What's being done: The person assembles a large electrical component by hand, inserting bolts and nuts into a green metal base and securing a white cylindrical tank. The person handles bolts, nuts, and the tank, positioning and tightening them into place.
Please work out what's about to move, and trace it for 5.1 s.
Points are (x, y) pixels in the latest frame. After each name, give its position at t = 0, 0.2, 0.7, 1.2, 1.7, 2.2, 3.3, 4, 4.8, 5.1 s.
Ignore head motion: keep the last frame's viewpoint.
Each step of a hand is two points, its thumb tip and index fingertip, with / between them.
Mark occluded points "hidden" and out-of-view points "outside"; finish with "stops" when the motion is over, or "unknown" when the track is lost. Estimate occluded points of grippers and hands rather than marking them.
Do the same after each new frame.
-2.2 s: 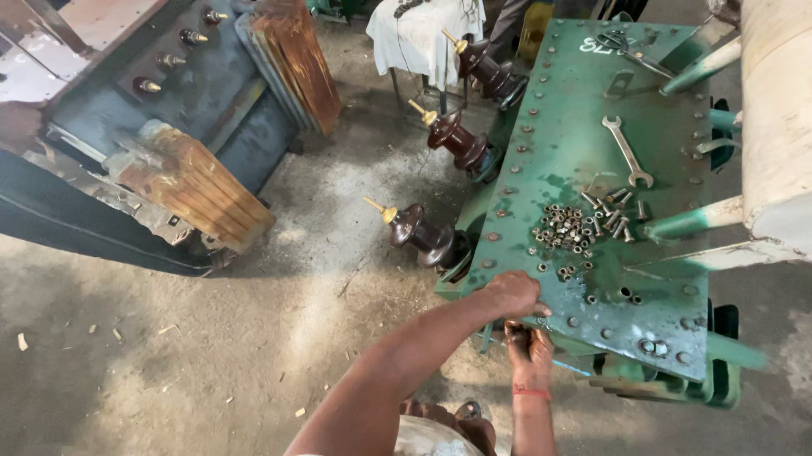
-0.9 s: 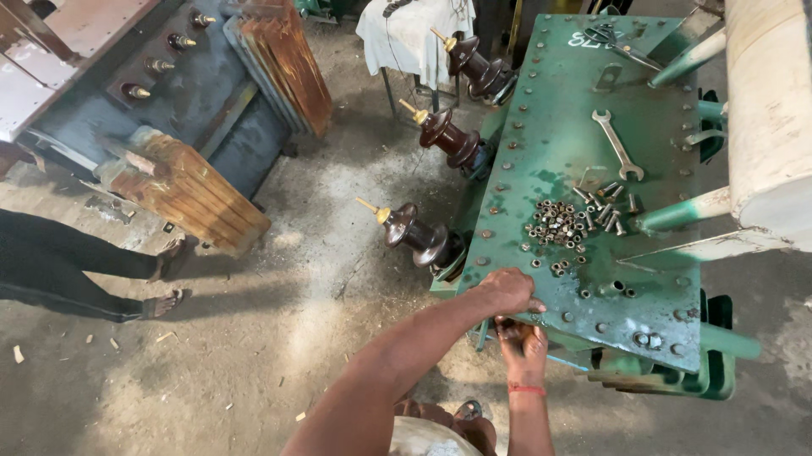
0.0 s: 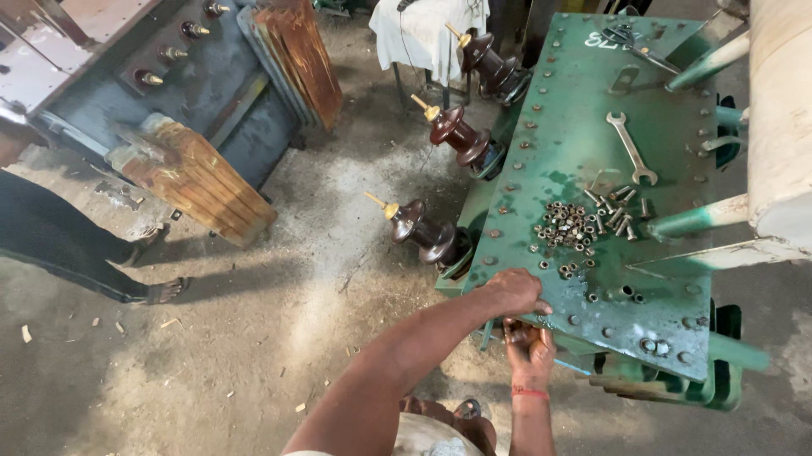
handful of steel hex nuts: (519, 334) (518, 329) (519, 333) (523, 336) (515, 333) (507, 331) (551, 355) (548, 341) (552, 347) (553, 348)
left hand: (551, 314)/(529, 297) (551, 314)/(530, 296) (551, 316)/(530, 297) (550, 315)/(528, 297) (546, 314)/(524, 299) (543, 313)/(521, 301) (579, 312)/(557, 302) (579, 324)/(561, 299) (579, 327)/(557, 307) (581, 327)/(558, 307)
right hand: (544, 315)/(537, 305) (544, 316)/(538, 307) (543, 315)/(539, 311) (547, 316)/(540, 306) (538, 319)/(527, 317) (538, 326)/(526, 314) (571, 340)/(573, 338) (567, 321)/(570, 313) (573, 325)/(565, 314) (574, 324)/(567, 315)

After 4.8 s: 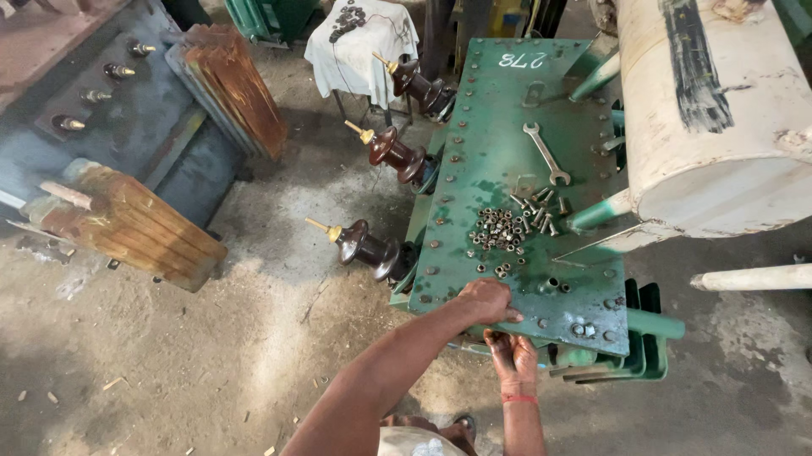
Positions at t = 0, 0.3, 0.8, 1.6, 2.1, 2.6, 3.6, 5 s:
handful of steel hex nuts: (502, 345) (503, 345) (499, 342) (497, 341) (493, 339) (498, 339) (535, 359) (529, 359)
left hand: (521, 322)/(501, 305) (522, 322)/(501, 306) (521, 321)/(502, 305) (521, 321)/(502, 303) (520, 319)/(499, 303) (523, 322)/(502, 304) (540, 343)/(542, 353) (554, 336)/(536, 313)
right hand: (518, 321)/(510, 312) (519, 320)/(513, 312) (518, 318)/(515, 310) (517, 317)/(513, 312) (512, 316)/(505, 309) (518, 320)/(505, 310) (539, 361)/(533, 356) (545, 329)/(543, 320)

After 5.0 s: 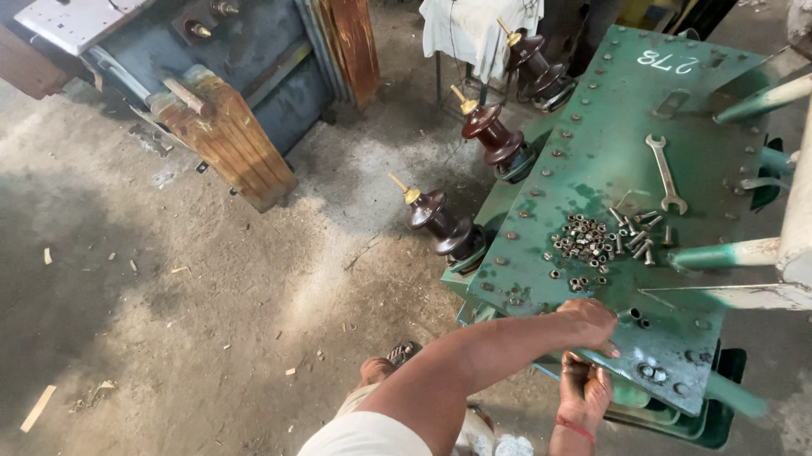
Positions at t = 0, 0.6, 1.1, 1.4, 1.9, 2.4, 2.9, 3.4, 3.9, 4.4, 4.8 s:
left hand: (616, 359)/(600, 329) (615, 360)/(597, 329) (617, 358)/(588, 328) (617, 358)/(589, 330) (618, 357)/(591, 330) (617, 354)/(592, 325) (613, 356)/(587, 328) (610, 356)/(584, 327) (611, 353)/(583, 324) (609, 354)/(579, 324) (611, 355)/(585, 322)
right hand: (605, 348)/(605, 339) (606, 364)/(611, 353) (599, 361)/(595, 353) (599, 362)/(596, 354) (598, 359)/(598, 351) (600, 354)/(596, 345) (599, 356)/(596, 347) (595, 356)/(588, 344) stops

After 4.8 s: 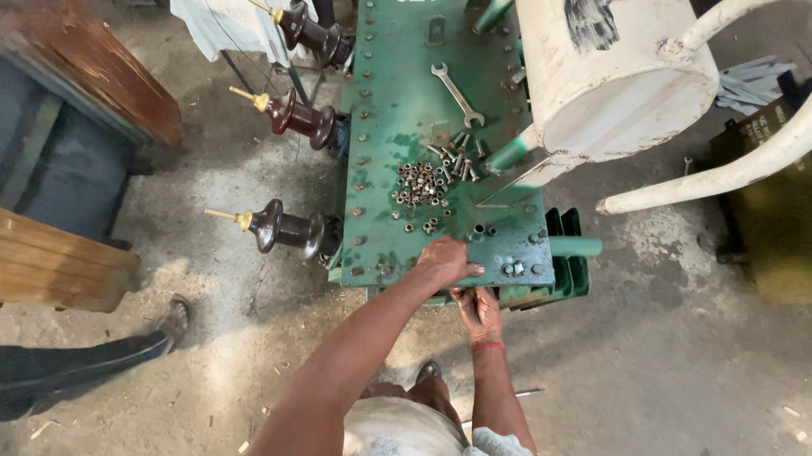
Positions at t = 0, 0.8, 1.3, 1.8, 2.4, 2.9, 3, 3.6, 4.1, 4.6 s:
handful of steel hex nuts: (467, 298) (465, 299) (466, 300) (459, 306) (464, 324) (500, 306) (498, 297) stops
left hand: (485, 273)/(458, 256) (484, 274)/(457, 253) (484, 274)/(459, 262) (483, 284)/(456, 272) (464, 314)/(469, 326) (485, 284)/(487, 292) (502, 268)/(488, 274) (524, 275)/(491, 256) stops
right hand: (480, 274)/(473, 268) (480, 272)/(474, 270) (481, 276)/(471, 273) (481, 288)/(468, 279) (467, 324)/(464, 314) (507, 295)/(499, 295) (506, 285)/(501, 285) (513, 282)/(510, 272) (519, 272)/(515, 260) (515, 268)/(508, 260)

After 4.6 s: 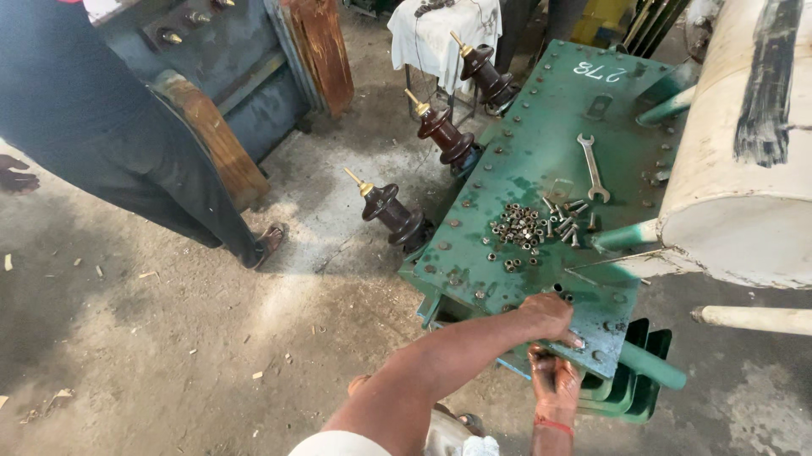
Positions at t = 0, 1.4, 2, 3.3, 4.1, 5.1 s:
handful of steel hex nuts: (543, 364) (542, 362) (541, 358) (541, 353) (543, 358) (530, 376)
left hand: (579, 350)/(556, 319) (581, 353)/(558, 325) (580, 350)/(554, 323) (582, 347)/(559, 320) (580, 347)/(556, 326) (566, 339)/(543, 340)
right hand: (570, 341)/(566, 332) (573, 343)/(569, 336) (568, 344)/(555, 338) (571, 344)/(560, 331) (569, 345)/(565, 330) (550, 351)/(542, 342)

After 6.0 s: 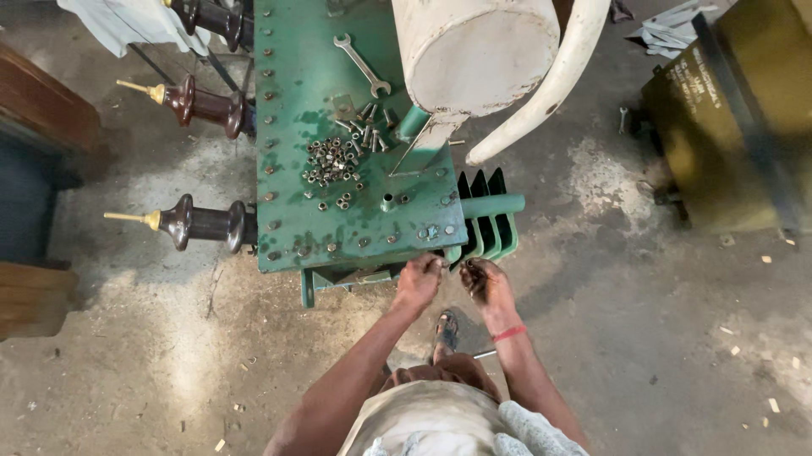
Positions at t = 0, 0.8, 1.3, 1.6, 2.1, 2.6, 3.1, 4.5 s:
handful of steel hex nuts: (472, 276) (487, 253) (492, 249) (484, 252) (467, 257) stops
left hand: (441, 259)/(443, 261) (490, 224)/(462, 220) (493, 223)/(464, 223) (491, 225)/(462, 223) (480, 228)/(454, 219) (481, 225)/(459, 213) (467, 228)/(467, 223) (474, 219)/(475, 225)
right hand: (473, 259)/(469, 261) (487, 233)/(479, 228) (492, 226)/(485, 225) (487, 228)/(481, 227) (469, 232)/(463, 234) (473, 234)/(466, 229) (468, 227)/(457, 223) (467, 213)/(461, 217)

